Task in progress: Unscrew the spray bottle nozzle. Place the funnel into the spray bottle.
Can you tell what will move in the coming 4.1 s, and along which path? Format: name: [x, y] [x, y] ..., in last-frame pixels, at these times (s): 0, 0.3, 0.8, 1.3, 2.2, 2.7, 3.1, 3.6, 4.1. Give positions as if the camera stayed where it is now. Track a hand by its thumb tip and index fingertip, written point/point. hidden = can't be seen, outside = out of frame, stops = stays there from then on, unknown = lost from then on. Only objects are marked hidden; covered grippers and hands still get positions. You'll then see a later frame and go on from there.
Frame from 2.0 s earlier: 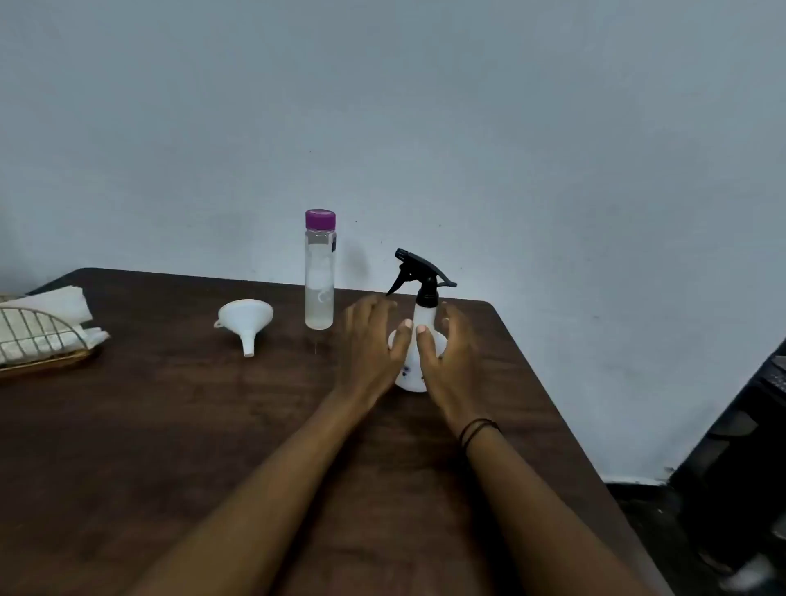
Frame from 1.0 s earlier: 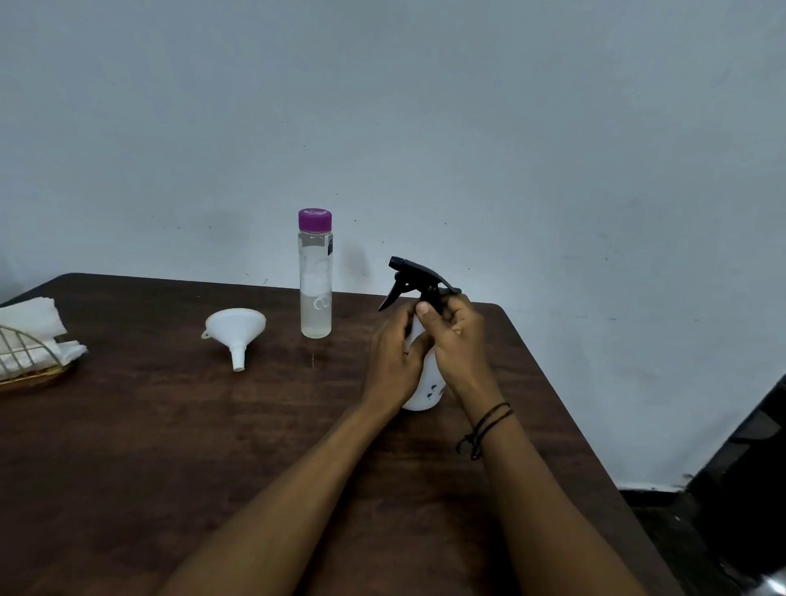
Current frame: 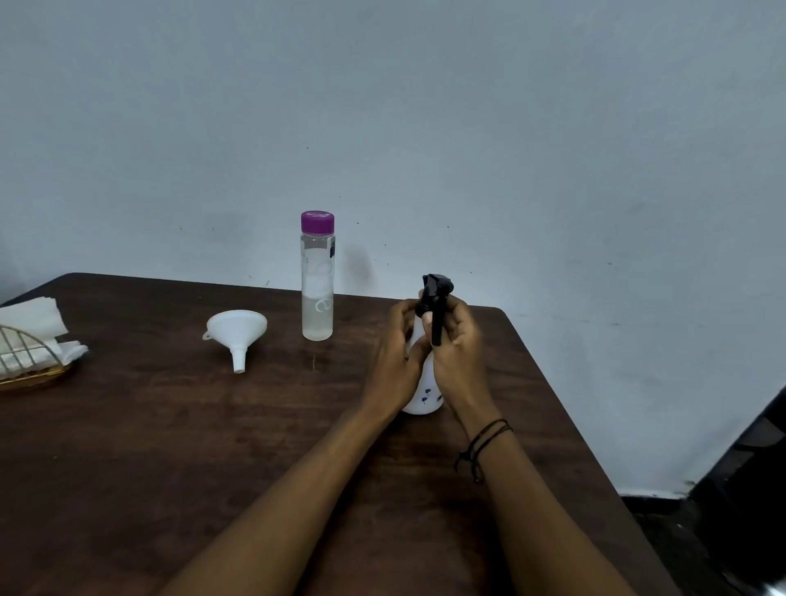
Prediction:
black spray nozzle with dip tube: [435, 296] [437, 296] [438, 297] [438, 296] [426, 292] [460, 256] [578, 174] [487, 317] [477, 353]
left hand: [428, 326]/[422, 300] [428, 327]/[422, 303] [425, 331]/[421, 303] [424, 328]/[420, 308] [426, 335]/[424, 311] [434, 334]/[418, 308] [436, 337]/[419, 313] [433, 340]/[418, 317] [432, 343]/[416, 318]
right hand: [425, 315]/[429, 298] [423, 317]/[436, 298] [421, 315]/[432, 299] [415, 310]/[425, 305] [424, 306]/[435, 306] [448, 274]/[456, 255] [547, 198]/[572, 182] [481, 335]/[499, 329] [473, 363]/[496, 361]

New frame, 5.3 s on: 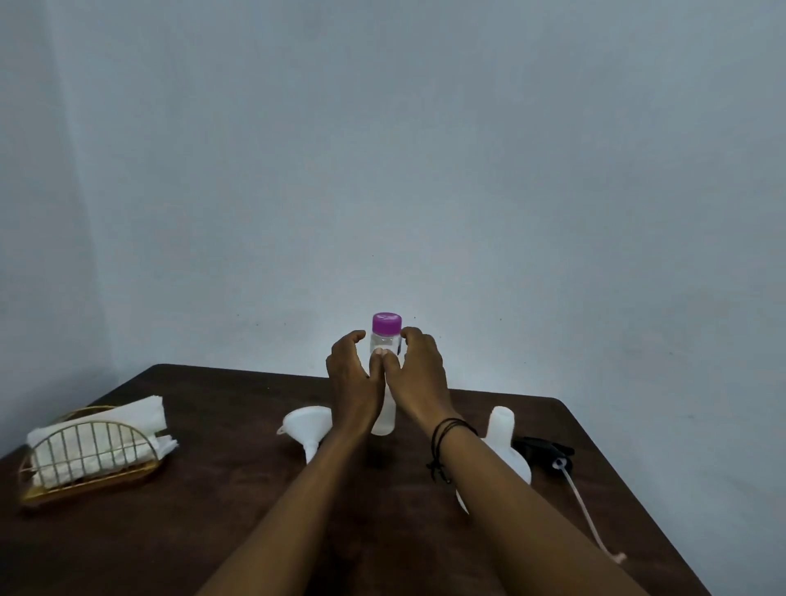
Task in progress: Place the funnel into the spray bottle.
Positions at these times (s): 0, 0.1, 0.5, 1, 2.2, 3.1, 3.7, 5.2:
white plastic funnel: [307, 429] [307, 429] [307, 429] [307, 429] [310, 417] [377, 385] [520, 365] [515, 386]
left hand: [376, 351]/[362, 332] [376, 353]/[358, 331] [382, 360]/[378, 334] [387, 375]/[387, 351] [309, 433]/[297, 419] [379, 420]/[376, 411] [518, 378]/[503, 336] [503, 430]/[481, 390]
right hand: [384, 348]/[394, 334] [384, 350]/[392, 337] [384, 354]/[387, 343] [389, 371]/[389, 358] [316, 441]/[310, 448] [393, 414]/[394, 417] [521, 387]/[548, 332] [536, 420]/[565, 363]

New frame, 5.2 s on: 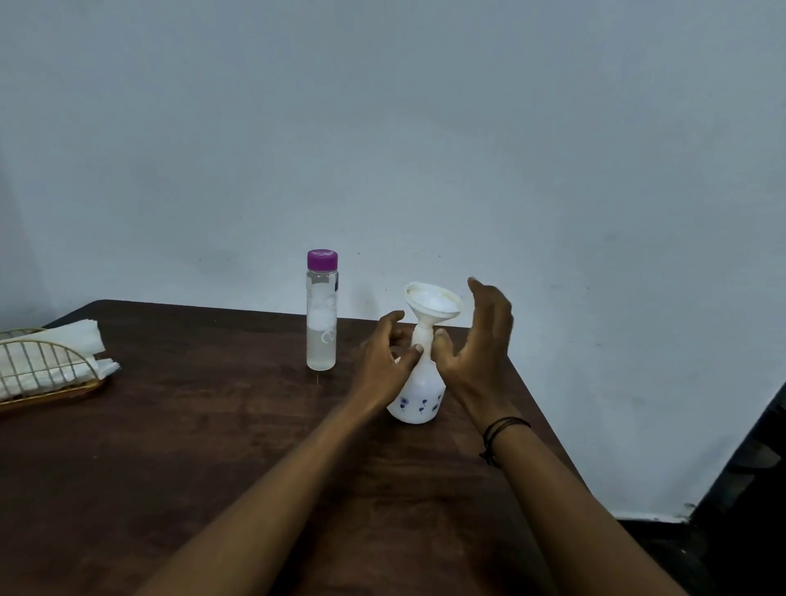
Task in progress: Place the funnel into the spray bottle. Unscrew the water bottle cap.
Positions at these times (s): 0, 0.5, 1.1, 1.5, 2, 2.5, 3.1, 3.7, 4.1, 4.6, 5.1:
clear water bottle: [322, 318] [322, 318] [320, 318] [323, 348] [337, 368] stops
purple bottle cap: [322, 261] [322, 261] [320, 260] [325, 280] [337, 294] [334, 294] [336, 294] [336, 293] [332, 293] [336, 292] [336, 287]
left hand: [418, 343]/[403, 310] [308, 277]/[308, 265] [319, 278]/[317, 257] [326, 305]/[313, 278] [346, 333]/[331, 300] [344, 329]/[332, 295] [338, 334]/[330, 298] [338, 336]/[327, 299] stops
right hand: [441, 330]/[469, 280] [321, 281]/[323, 261] [327, 278]/[329, 273] [339, 297]/[328, 294] [313, 296]/[342, 281] [327, 299]/[335, 274] [323, 292]/[347, 259] [316, 296]/[356, 260] [308, 297]/[351, 263] [320, 292]/[357, 264] [315, 297]/[350, 268]

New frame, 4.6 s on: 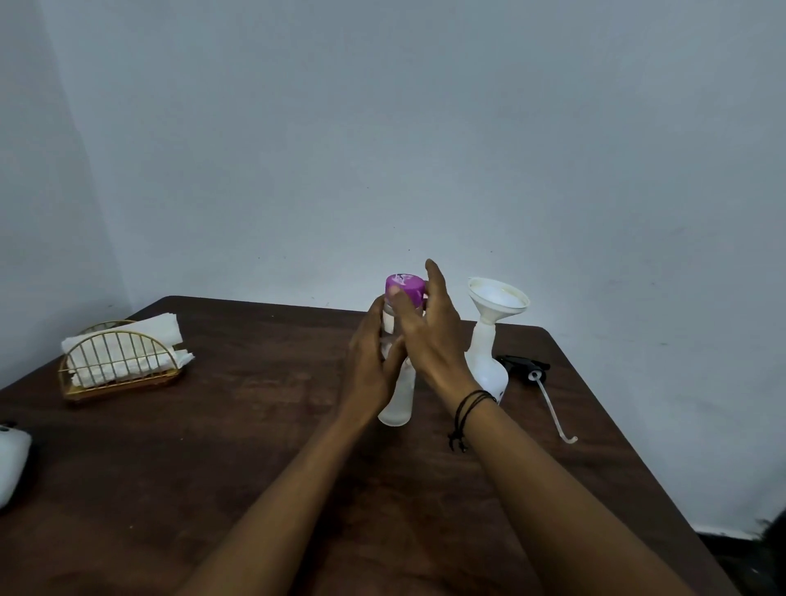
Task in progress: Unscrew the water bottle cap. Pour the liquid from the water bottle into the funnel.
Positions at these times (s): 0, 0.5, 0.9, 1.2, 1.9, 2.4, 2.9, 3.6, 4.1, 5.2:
clear water bottle: [400, 365] [400, 362] [399, 356] [400, 355] [400, 355] [403, 352] [493, 327] [575, 353] [568, 352] [598, 327]
purple bottle cap: [405, 289] [405, 284] [431, 268] [450, 347] [423, 442] stops
left hand: [407, 331]/[394, 294] [404, 335]/[395, 292] [415, 325]/[395, 292] [416, 328]/[394, 295] [414, 331]/[402, 302] [414, 325]/[412, 304] [461, 271]/[476, 279] [468, 273]/[474, 281] [463, 272]/[472, 272] [451, 297]/[457, 296]
right hand: [392, 288]/[425, 261] [386, 293]/[418, 265] [413, 278]/[444, 258] [431, 348]/[454, 320] [404, 395]/[423, 363] [384, 336]/[405, 309] [477, 300]/[500, 276] [547, 322]/[561, 302] [540, 324]/[548, 306] [560, 326]/[555, 286]

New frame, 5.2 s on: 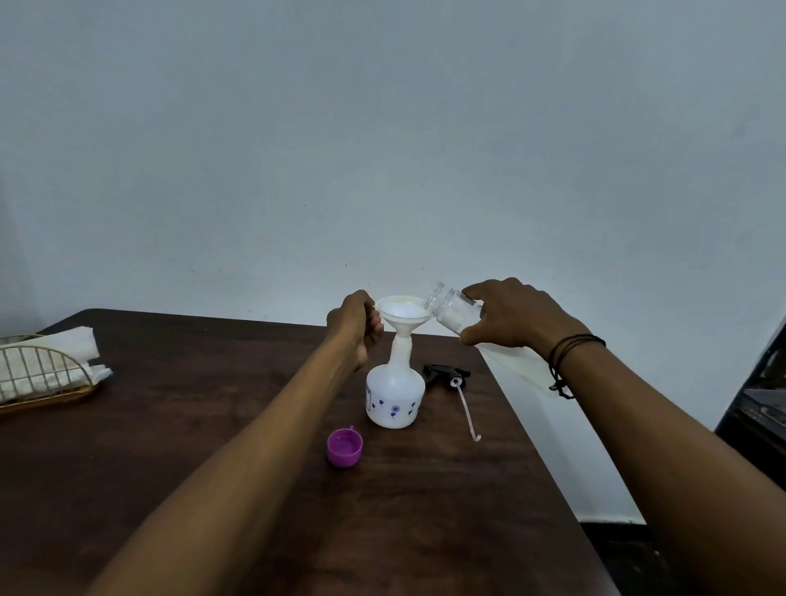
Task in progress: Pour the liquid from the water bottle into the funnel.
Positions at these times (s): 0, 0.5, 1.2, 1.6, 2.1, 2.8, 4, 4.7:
clear water bottle: [494, 337] [494, 334] [495, 322] [494, 319] [494, 316] [495, 306] [478, 256] [492, 276]
right hand: [462, 336]/[461, 301] [463, 334]/[462, 300] [464, 329]/[463, 296] [464, 329]/[463, 297] [465, 327]/[463, 297] [473, 322]/[472, 300] [478, 291]/[453, 287] [486, 298]/[455, 279]

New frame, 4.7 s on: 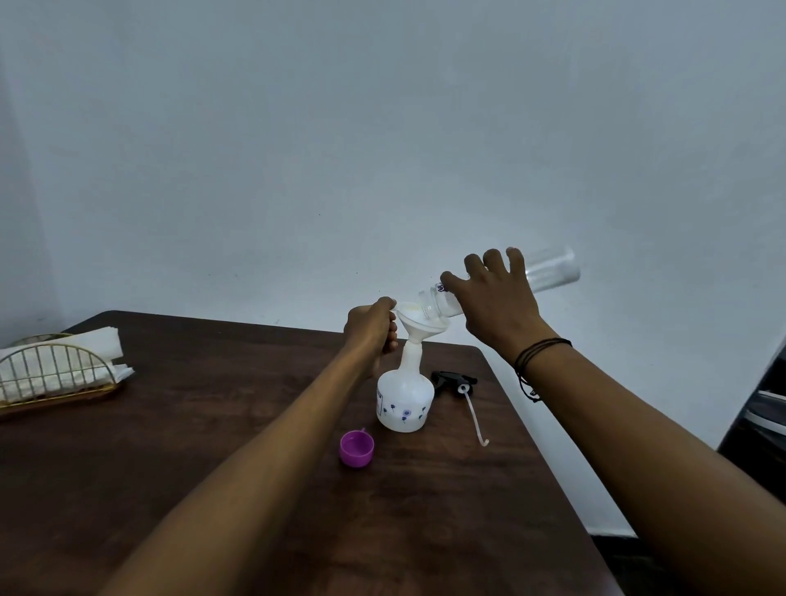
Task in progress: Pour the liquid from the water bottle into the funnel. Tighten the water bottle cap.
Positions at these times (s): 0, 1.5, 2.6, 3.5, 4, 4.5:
clear water bottle: [501, 285] [401, 400] [380, 405] [381, 401] [377, 403] [374, 403]
purple bottle cap: [356, 449] [351, 329] [389, 334] [394, 329] [377, 330] [378, 330]
left hand: [392, 304]/[396, 318] [369, 326]/[356, 312] [407, 338]/[397, 319] [404, 325]/[402, 316] [412, 330]/[378, 316] [399, 324]/[381, 304]
right hand: [496, 306]/[465, 288] [385, 379]/[417, 354] [367, 380]/[393, 351] [367, 376]/[397, 347] [377, 379]/[396, 347] [363, 381]/[389, 349]

